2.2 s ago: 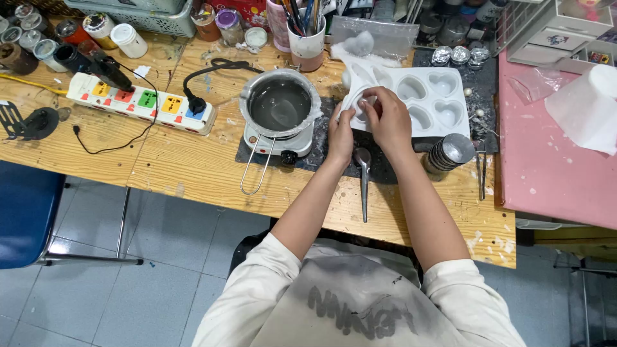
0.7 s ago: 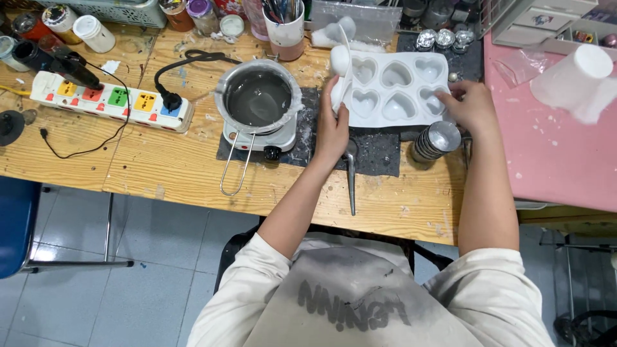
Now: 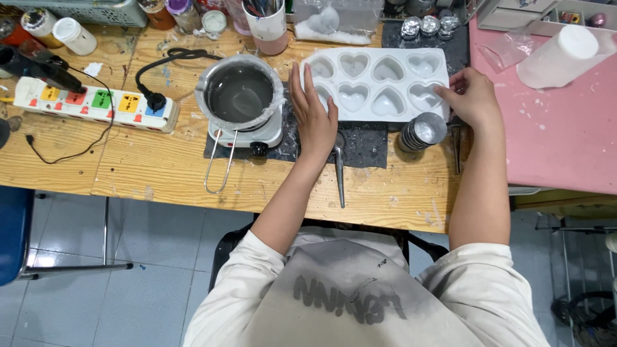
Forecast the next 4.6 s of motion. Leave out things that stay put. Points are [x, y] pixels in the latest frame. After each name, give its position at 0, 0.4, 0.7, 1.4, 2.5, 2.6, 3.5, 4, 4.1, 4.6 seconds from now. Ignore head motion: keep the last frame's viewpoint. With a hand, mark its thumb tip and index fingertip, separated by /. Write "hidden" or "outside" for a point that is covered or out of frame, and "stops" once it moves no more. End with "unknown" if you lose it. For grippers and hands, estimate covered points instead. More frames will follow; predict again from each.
white silicone heart mold: [373, 85] [364, 88] [366, 85] [365, 90] stops
stack of small metal tins: [422, 133] [422, 133] [426, 139] [436, 139] stops
translucent white wax heart: [354, 65] [345, 68] [345, 68] [345, 68] [345, 68] [344, 68] [345, 72] [348, 77] stops
left hand: [329, 97]/[307, 65] [365, 122]/[358, 100] [365, 118]/[360, 98] [352, 111]/[352, 108] [343, 89]/[340, 61] [341, 90]/[341, 67] [335, 87]/[334, 51] [345, 72]/[349, 70] [348, 76]/[350, 71] [346, 83]/[345, 54]
right hand: [435, 91]/[451, 85] [399, 153]/[427, 101] [410, 157]/[437, 112] [353, 61]/[363, 47] [348, 46]/[358, 45] [346, 47]/[358, 45] [346, 74]/[349, 66] [358, 76]/[353, 75] [362, 76]/[357, 76] [364, 76]/[372, 58]

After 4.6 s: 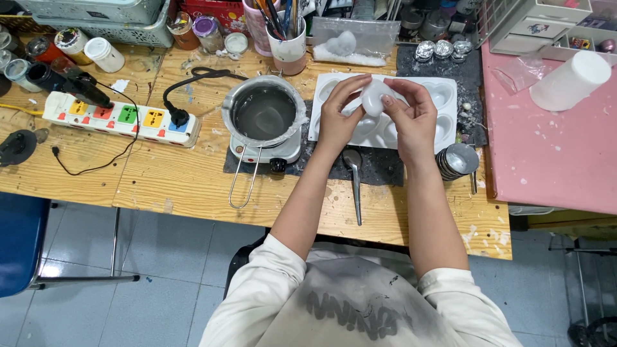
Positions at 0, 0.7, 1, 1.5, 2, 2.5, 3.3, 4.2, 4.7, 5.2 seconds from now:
translucent white wax heart: [375, 97] [377, 92] [377, 93] [366, 106] [368, 103] [368, 108] [363, 108] [363, 115] stops
left hand: [369, 104]/[369, 77] [378, 104]/[372, 94] [378, 103]/[374, 99] [374, 110]/[372, 113] [373, 108]/[374, 109] [370, 109]/[379, 114] [358, 101]/[363, 121] stops
right hand: [387, 99]/[395, 81] [387, 97]/[391, 87] [387, 97]/[390, 89] [382, 99]/[383, 99] [380, 102]/[382, 100] [387, 100]/[380, 100] [361, 116]/[369, 101] [370, 109]/[368, 106] [376, 109]/[372, 106] [381, 107]/[385, 110]

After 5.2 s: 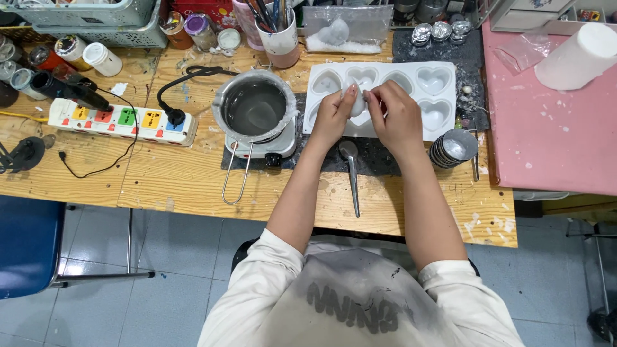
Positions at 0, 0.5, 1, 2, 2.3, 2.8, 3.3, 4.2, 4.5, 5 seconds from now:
translucent white wax heart: [356, 101] [356, 99] [357, 102] [357, 106] [355, 104] [356, 100] [358, 99] [362, 103] [359, 103] [365, 93]
left hand: [354, 90]/[355, 109] [356, 89]/[354, 109] [359, 91]/[354, 108] [363, 104]/[353, 120] [366, 109]/[353, 116] [369, 102]/[362, 111] [371, 101]/[358, 113] [365, 96]/[369, 116] [356, 91]/[367, 110] [363, 89]/[378, 103]
right hand: [367, 94]/[372, 97] [366, 92]/[369, 91] [366, 90]/[370, 94] [368, 94]/[363, 101] [370, 101]/[363, 113] [372, 89]/[378, 101] [377, 86]/[384, 100] [379, 92]/[375, 105] [403, 80]/[400, 100] [432, 75]/[434, 79]

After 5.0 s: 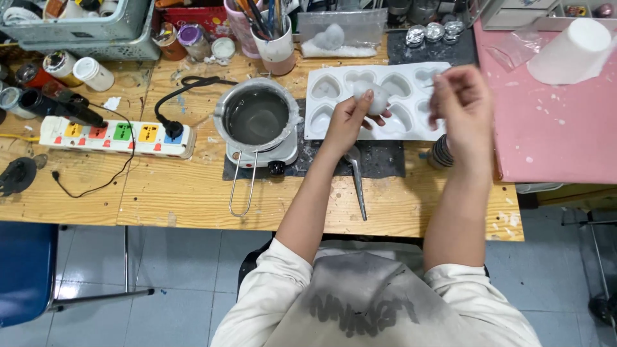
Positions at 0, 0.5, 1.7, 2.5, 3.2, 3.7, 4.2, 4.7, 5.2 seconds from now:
translucent white wax heart: [371, 97] [372, 90] [378, 94] [387, 97] [378, 97] [300, 103] [256, 118] stops
left hand: [369, 94]/[383, 107] [375, 103]/[379, 96] [362, 94]/[369, 82] [387, 111]/[393, 85] [375, 105]/[378, 84] [361, 101]/[363, 94] [353, 109]/[354, 98] [349, 100]/[345, 93] [340, 102]/[328, 83]
right hand: [440, 77]/[442, 81] [474, 98]/[478, 93] [389, 97]/[378, 95] [396, 94]/[382, 96] [389, 97]/[378, 94] [316, 100]/[312, 86] [261, 119]/[254, 108] [303, 62]/[306, 57] [327, 68]/[333, 61]

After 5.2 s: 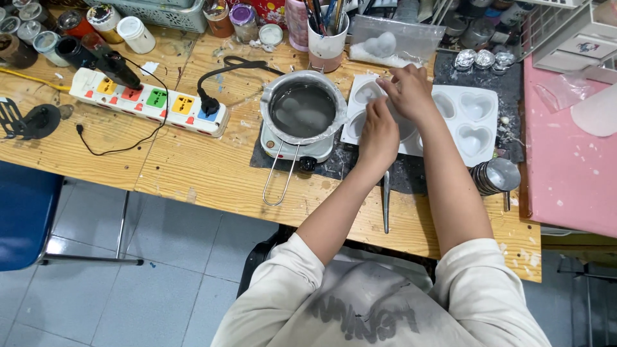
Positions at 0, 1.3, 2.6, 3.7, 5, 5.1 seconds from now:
translucent white wax heart: [367, 93] [384, 97] [390, 100] [414, 115] [412, 126] [414, 120]
left hand: [389, 119]/[382, 98] [377, 85]/[373, 89] [378, 91]/[371, 86] [414, 108]/[408, 117] [406, 113]/[413, 118] [400, 107]/[404, 116]
right hand: [380, 82]/[387, 76] [405, 76]/[408, 81] [392, 118]/[395, 114] [429, 118]/[429, 114] [438, 121]/[422, 124] [425, 123]/[423, 118]

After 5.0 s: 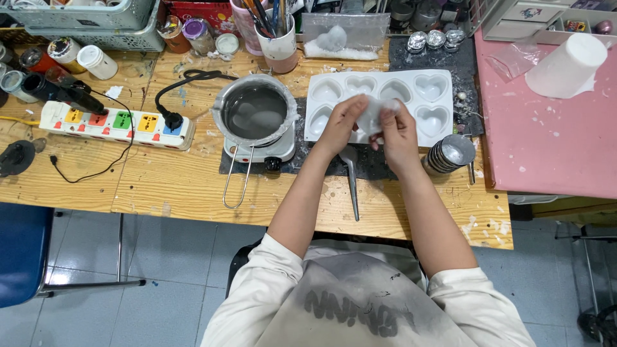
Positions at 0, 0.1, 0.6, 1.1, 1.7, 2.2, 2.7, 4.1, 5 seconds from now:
translucent white wax heart: [373, 114] [374, 108] [375, 102] [375, 110] [376, 112] [376, 115] [373, 109] [269, 120] [269, 120]
left hand: [362, 102]/[372, 106] [355, 97]/[363, 105] [361, 97]/[364, 105] [378, 111]/[375, 110] [379, 113]/[373, 110] [370, 102]/[381, 111] [361, 109]/[359, 124] [335, 169]/[331, 165] [284, 179]/[268, 178]
right hand: [391, 106]/[377, 111] [379, 110]/[377, 105] [400, 104]/[389, 99] [390, 104]/[378, 109] [391, 99]/[379, 112] [393, 104]/[381, 112] [388, 108]/[388, 95] [317, 122]/[310, 112] [359, 153]/[356, 151]

